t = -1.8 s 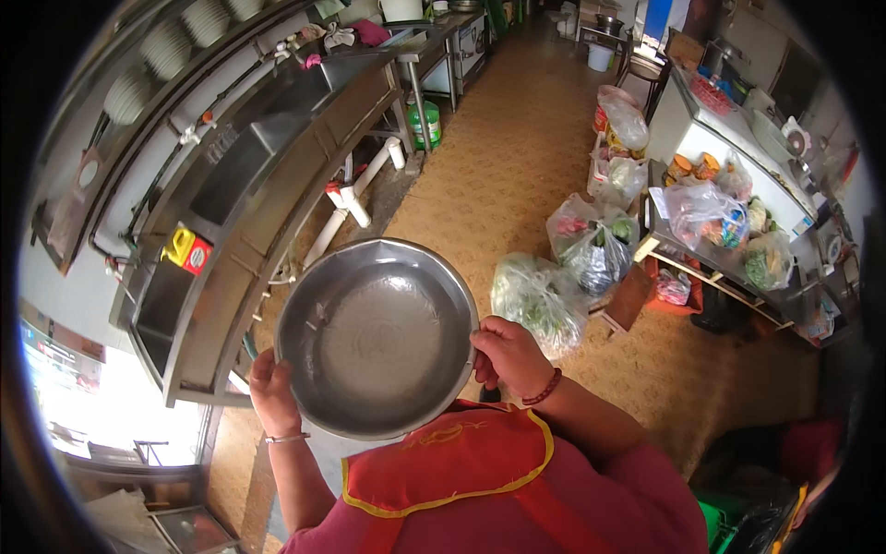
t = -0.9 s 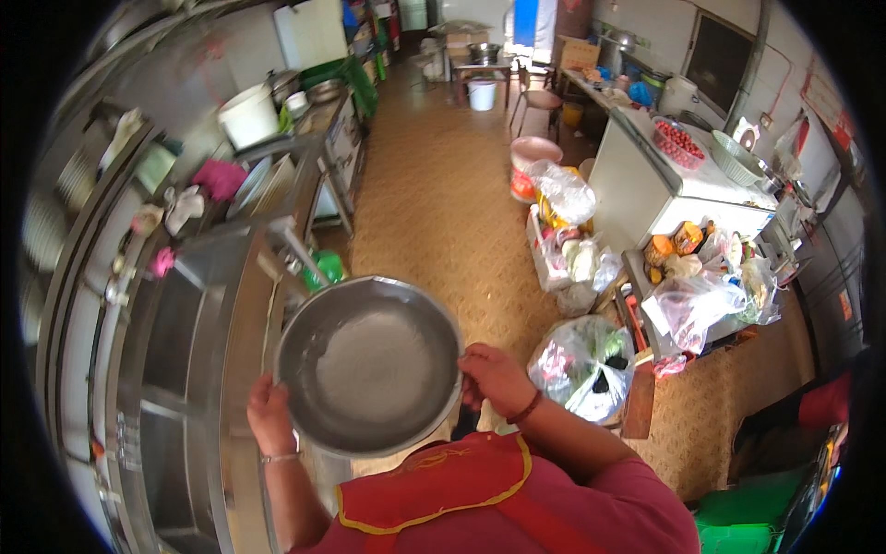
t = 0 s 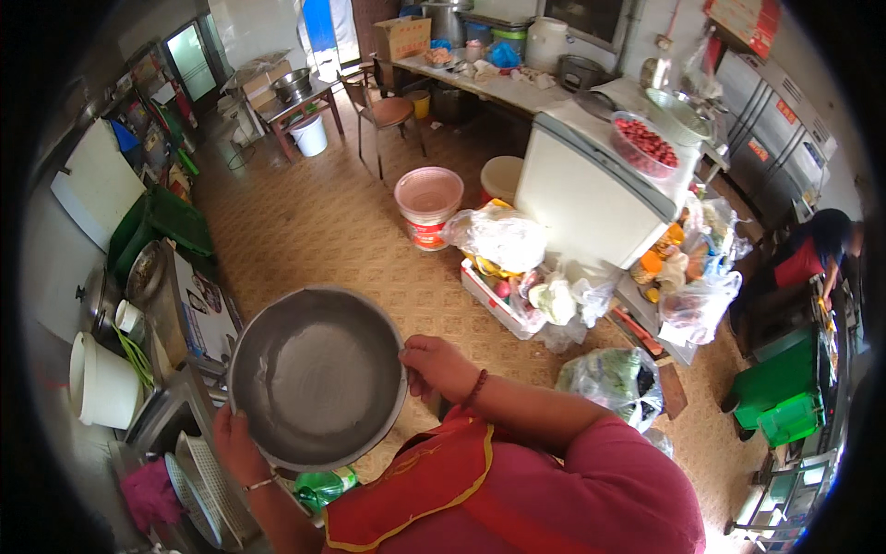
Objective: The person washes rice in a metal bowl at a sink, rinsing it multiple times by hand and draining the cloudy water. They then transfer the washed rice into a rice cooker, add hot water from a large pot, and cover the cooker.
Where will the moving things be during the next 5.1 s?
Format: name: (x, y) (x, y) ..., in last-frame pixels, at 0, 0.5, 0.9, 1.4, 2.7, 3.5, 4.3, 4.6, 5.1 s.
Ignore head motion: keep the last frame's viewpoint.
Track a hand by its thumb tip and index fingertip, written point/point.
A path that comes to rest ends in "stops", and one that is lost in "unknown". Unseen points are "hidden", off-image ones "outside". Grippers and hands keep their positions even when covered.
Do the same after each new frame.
stainless steel bowl: (318, 378) (285, 206) (299, 128) (342, 79) (477, 50) (552, 57) (587, 72) (596, 77) (600, 80)
left hand: (238, 418)/(235, 402) (224, 242)/(225, 239) (256, 142)/(258, 139) (304, 88)/(307, 87) (459, 40)/(462, 39) (535, 40)/(536, 41) (565, 57)/(565, 59) (570, 59)/(568, 63) (572, 61)/(571, 65)
right hand: (402, 354)/(407, 368) (344, 188)/(346, 198) (349, 132)/(346, 138) (379, 86)/(375, 89) (494, 59)/(491, 60) (569, 55)/(567, 56) (609, 65)/(607, 68) (615, 66)/(613, 69) (619, 67)/(617, 68)

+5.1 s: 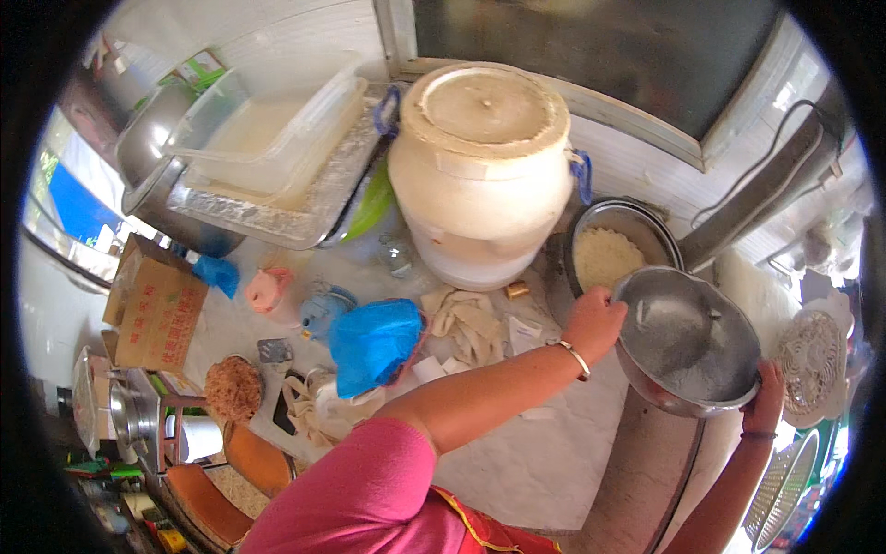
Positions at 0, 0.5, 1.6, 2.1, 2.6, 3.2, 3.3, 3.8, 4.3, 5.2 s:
stainless steel bowl: (687, 341) (686, 342) (703, 265) (710, 268) (646, 429) (571, 455) stops
left hand: (617, 303)/(609, 310) (619, 307)/(615, 318) (649, 348)/(644, 349) (628, 315)/(629, 326) (575, 428)/(575, 394) (515, 445)/(519, 425) (513, 440)/(516, 428) (495, 442)/(500, 437) (496, 442)/(499, 439) (500, 437)/(503, 433)
right hand: (762, 359)/(757, 368) (769, 348)/(762, 356) (722, 176)/(734, 174) (793, 220)/(797, 242) (686, 497)/(675, 511) (650, 449)/(649, 449) (674, 383)/(671, 377) (646, 281)/(646, 290) (620, 299)/(628, 295) (591, 326)/(599, 314)

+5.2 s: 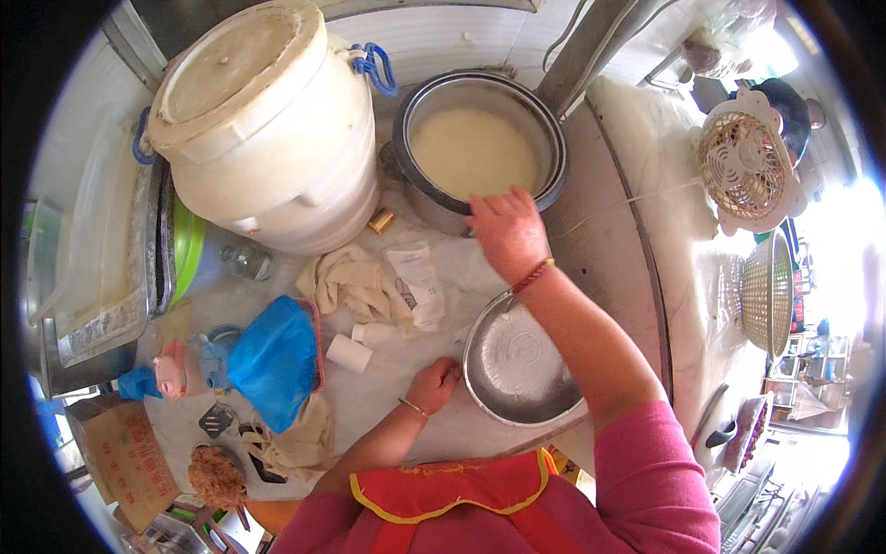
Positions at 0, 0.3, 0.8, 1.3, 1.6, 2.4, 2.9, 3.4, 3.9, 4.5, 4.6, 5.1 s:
stainless steel bowl: (523, 360) (523, 360) (523, 360) (523, 360) (523, 360) (523, 360) (523, 360) (523, 360) (533, 331) (533, 339) (539, 350) (617, 420)
metal rice cooker lid with black handle: (714, 427) (714, 427) (714, 427) (706, 424) (712, 424) (496, 141) (480, 134) (489, 133) stops
large clear plastic tub: (83, 242) (83, 242) (83, 242) (83, 242) (83, 242) (83, 242) (83, 242) (83, 242) (65, 222) (36, 245) (46, 246) (398, 502)
left hand: (455, 371)/(456, 364) (454, 373)/(454, 366) (437, 363)/(437, 366) (437, 355)/(441, 353) (437, 387)/(445, 378) (404, 435)/(411, 425) (405, 425)/(411, 416) (168, 377)/(155, 362) (99, 262)/(82, 256) unknown
right hand: (474, 220)/(477, 203) (461, 218)/(466, 202) (477, 227)/(476, 214) (722, 421)/(729, 426) (725, 421)/(740, 419) (516, 133)/(517, 108) (491, 125)/(495, 97) (553, 225)/(567, 193) (575, 367)/(574, 360) (569, 417)/(565, 408) (576, 435)/(570, 424) (617, 499)/(618, 486)

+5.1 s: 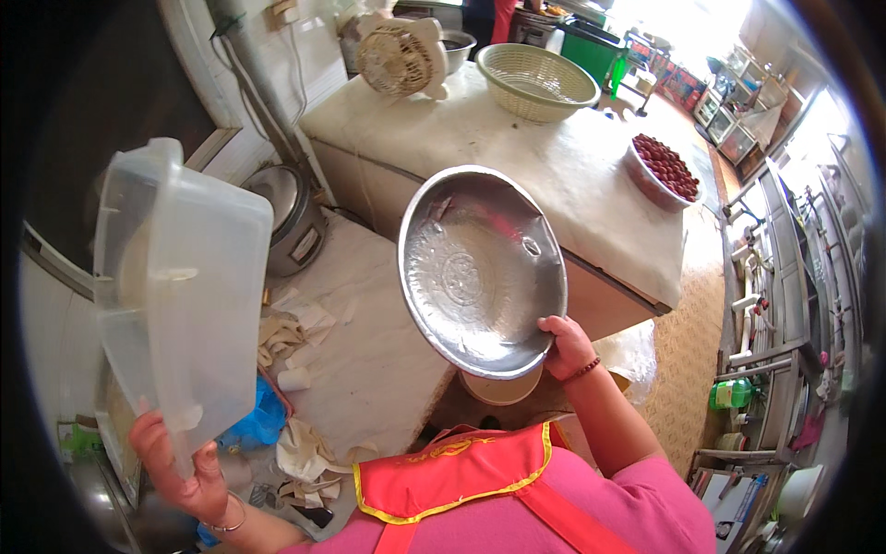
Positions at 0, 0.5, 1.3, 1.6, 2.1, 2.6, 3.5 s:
stainless steel bowl: (482, 271) (628, 278) (555, 212) (479, 233) (440, 247) (427, 261) (382, 264)
large clear plastic tub: (180, 291) (400, 271) (163, 339) (91, 389) (82, 377) (102, 295) (100, 296)
left hand: (211, 444)/(174, 425) (420, 413)/(389, 403) (258, 429)/(231, 435) (130, 408)/(116, 414) (105, 387)/(94, 390) (126, 265)/(118, 262) (117, 391)/(115, 405)
right hand: (542, 320)/(534, 311) (653, 346)/(650, 346) (598, 281)/(580, 281) (543, 281)/(529, 277) (502, 298)/(485, 284) (489, 311)/(473, 294) (445, 302)/(430, 285)

